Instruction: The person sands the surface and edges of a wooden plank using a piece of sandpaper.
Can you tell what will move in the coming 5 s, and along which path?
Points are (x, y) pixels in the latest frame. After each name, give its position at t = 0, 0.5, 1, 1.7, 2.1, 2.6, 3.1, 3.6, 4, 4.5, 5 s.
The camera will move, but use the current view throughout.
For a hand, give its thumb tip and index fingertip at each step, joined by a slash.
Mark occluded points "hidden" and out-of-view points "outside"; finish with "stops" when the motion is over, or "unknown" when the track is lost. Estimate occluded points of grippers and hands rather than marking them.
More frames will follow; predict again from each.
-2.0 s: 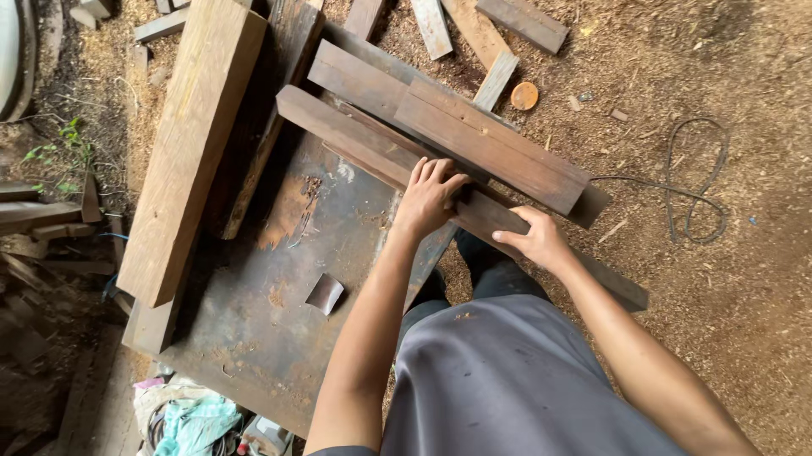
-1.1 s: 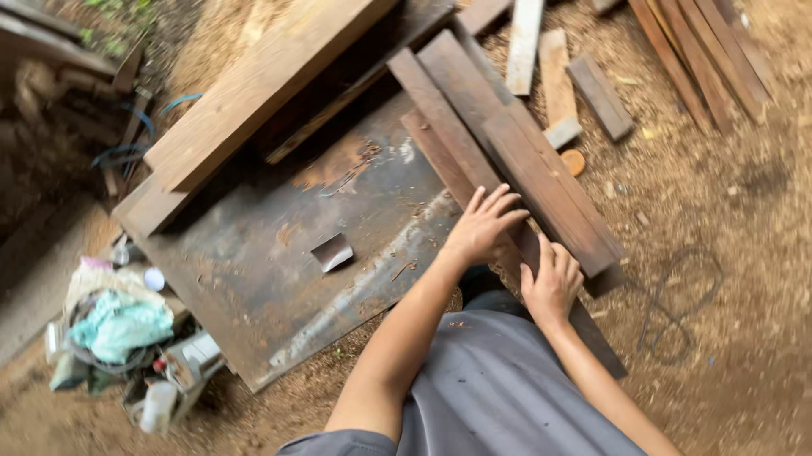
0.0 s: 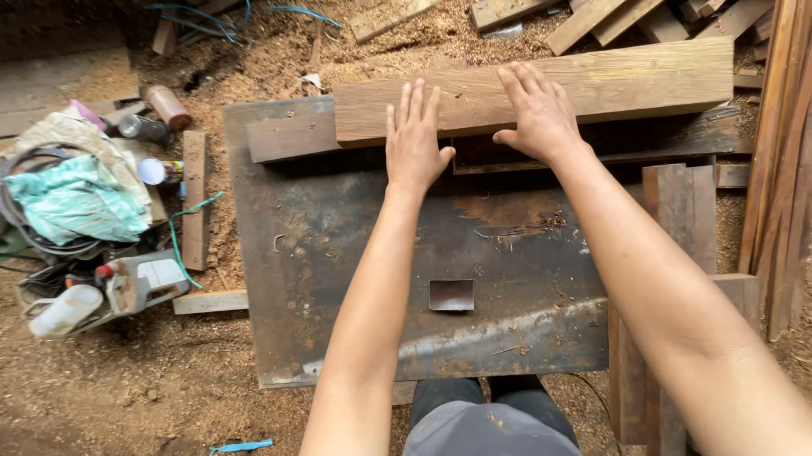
light tan wooden plank: (533, 89) (546, 102) (547, 164) (538, 286) (494, 367) (468, 346) (469, 343) (474, 349) (479, 335) (475, 323) (471, 321)
small piece of dark sandpaper: (452, 295) (452, 295) (452, 295) (452, 295) (452, 295) (452, 295) (452, 295) (452, 295) (465, 298) (467, 299) (458, 337)
left hand: (451, 151)/(436, 85) (444, 136)/(452, 67) (445, 205)/(446, 141) (416, 325)/(414, 265) (405, 407)/(409, 336) (415, 396)/(421, 341) (427, 382)/(437, 337) (449, 396)/(443, 326) (455, 381)/(444, 327) (452, 366)/(444, 325) (444, 371)/(422, 329)
right hand: (497, 139)/(504, 66) (510, 137)/(502, 60) (519, 203)/(497, 136) (491, 329)/(468, 262) (462, 406)/(451, 340) (439, 374)/(430, 322) (472, 388)/(452, 334) (480, 382)/(457, 329) (468, 317)/(476, 288) (471, 301)/(476, 297) (458, 348)/(449, 324)

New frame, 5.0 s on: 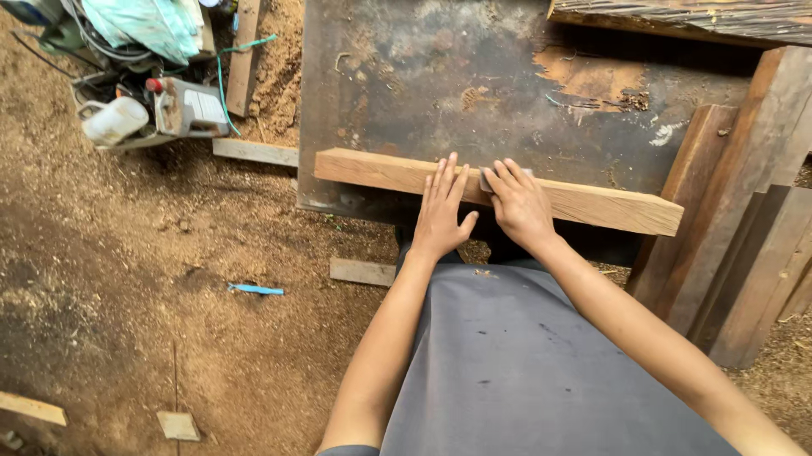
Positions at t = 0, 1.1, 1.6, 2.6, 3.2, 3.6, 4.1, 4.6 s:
light tan wooden plank: (497, 191) (482, 206) (476, 205) (455, 209) (463, 211) (461, 217) (472, 219) (469, 217)
small piece of dark sandpaper: (497, 180) (426, 192) (422, 190) (416, 184) (417, 194) (408, 198) (370, 194) (394, 189)
left hand: (473, 215)/(465, 163) (379, 206)/(394, 179) (359, 204)/(370, 174) (349, 205)/(362, 177) (345, 215)/(357, 184) (348, 220)/(356, 182) (361, 221)/(355, 184) (355, 222)/(344, 175)
right hand: (493, 194)/(489, 169) (423, 206)/(425, 180) (424, 218)/(419, 175) (418, 216)/(417, 178) (419, 214)/(413, 191) (389, 206)/(409, 190) (364, 198)/(374, 189) (374, 200)/(380, 184)

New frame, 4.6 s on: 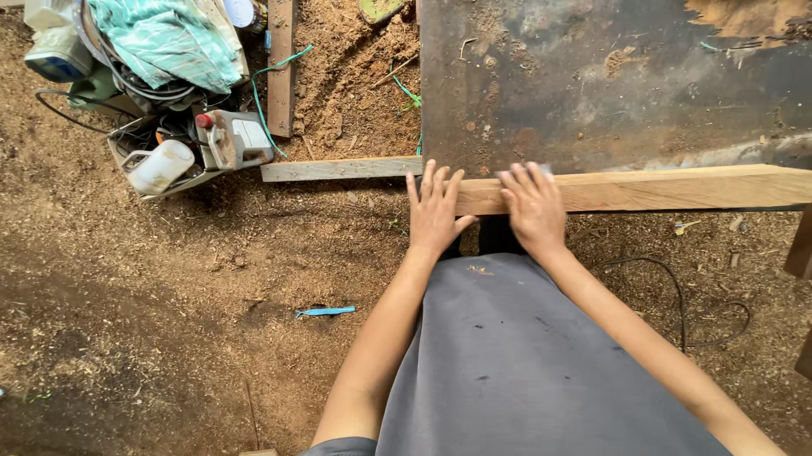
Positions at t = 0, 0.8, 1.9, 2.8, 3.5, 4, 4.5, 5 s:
light tan wooden plank: (622, 191) (606, 192) (600, 195) (607, 198) (608, 199) (568, 201) (580, 208) (583, 211)
small piece of dark sandpaper: (530, 176) (479, 178) (448, 188) (480, 190) (498, 190) (567, 189) (585, 191) (547, 197)
left hand: (472, 221)/(458, 172) (453, 216)/(424, 175) (433, 215)/(420, 177) (463, 218)/(451, 182) (461, 226)/(456, 180) (493, 231)/(498, 180) (502, 226)/(509, 192) (505, 227)/(511, 192)
right hand: (502, 193)/(501, 175) (456, 198)/(455, 175) (434, 219)/(425, 193) (460, 204)/(460, 188) (479, 204)/(479, 194) (537, 203)/(538, 190) (555, 204)/(553, 190) (523, 212)/(521, 195)

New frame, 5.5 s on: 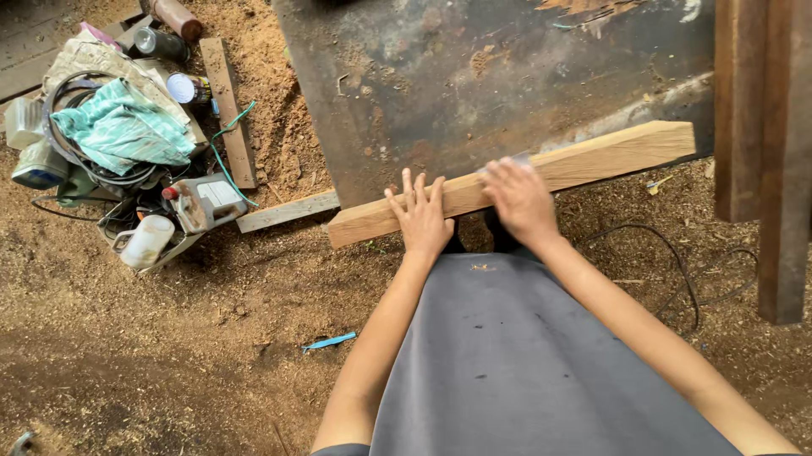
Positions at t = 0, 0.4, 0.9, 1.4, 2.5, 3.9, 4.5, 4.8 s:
light tan wooden plank: (513, 182) (490, 180) (495, 179) (494, 178) (501, 166) (495, 164) (482, 160) (484, 158)
small piece of dark sandpaper: (510, 167) (535, 148) (592, 129) (605, 126) (630, 118) (623, 131) (627, 118) (612, 119)
left hand: (449, 224)/(439, 180) (484, 203)/(477, 161) (498, 202)/(490, 160) (520, 193)/(512, 155) (550, 172)/(536, 123) (547, 170)/(534, 120) (548, 158)/(525, 112) (548, 158)/(524, 113)
right hand: (488, 193)/(485, 175) (513, 174)/(507, 159) (556, 149)/(552, 136) (579, 143)/(573, 133) (600, 152)/(594, 130) (630, 150)/(625, 106) (628, 137)/(622, 91) (614, 137)/(606, 97)

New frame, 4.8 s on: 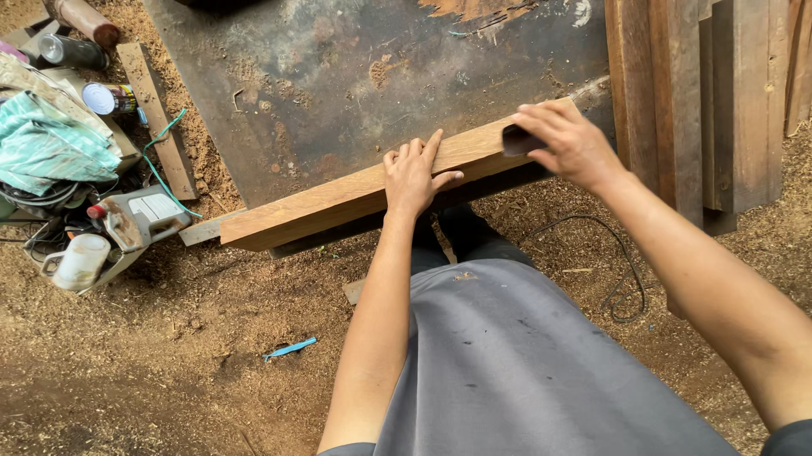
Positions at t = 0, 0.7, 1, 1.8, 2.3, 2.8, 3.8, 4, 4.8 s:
light tan wooden plank: (398, 179) (400, 173) (408, 180) (396, 180) (411, 184) (407, 181) (405, 167) (410, 176) (424, 191)
small piece of dark sandpaper: (520, 139) (491, 151) (500, 150) (545, 143) (559, 137) (550, 135) (535, 111) (546, 120) (529, 131)
left hand: (463, 178)/(438, 129) (460, 174)/(434, 127) (465, 182)/(439, 135) (466, 182)/(439, 135) (473, 184)/(445, 137) (467, 184)/(444, 127) (463, 181)/(455, 108) (466, 189)/(463, 121) (476, 210)/(472, 142)
right hand: (526, 157)/(511, 118) (505, 168)/(487, 129) (509, 168)/(495, 127) (556, 164)/(544, 114) (561, 156)/(550, 109) (557, 154)/(545, 111) (538, 137)/(533, 87) (545, 141)/(546, 93) (523, 152)/(518, 135)

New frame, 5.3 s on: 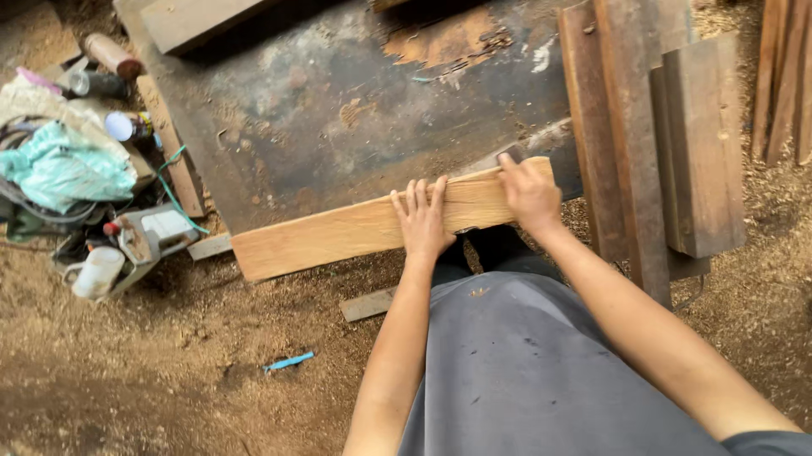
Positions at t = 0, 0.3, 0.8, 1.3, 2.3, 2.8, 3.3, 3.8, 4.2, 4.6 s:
small piece of dark sandpaper: (509, 161) (484, 174) (510, 189) (495, 173) (504, 151) (488, 159) (502, 153) (513, 154) (516, 148) (514, 146)
left hand: (451, 236)/(443, 173) (457, 234)/(454, 173) (465, 235)/(458, 173) (474, 228)/(467, 170) (477, 221)/(464, 163) (477, 221)/(458, 163) (479, 221)/(460, 164) (479, 223)/(465, 166) (493, 227)/(465, 173) (492, 227)/(463, 172)
right hand: (502, 174)/(504, 155) (480, 197)/(474, 176) (512, 212)/(510, 190) (483, 192)/(484, 160) (493, 162)/(492, 147) (480, 171)/(477, 159) (493, 168)/(487, 151) (503, 171)/(500, 149) (508, 163)/(500, 142) (503, 162)/(497, 141)

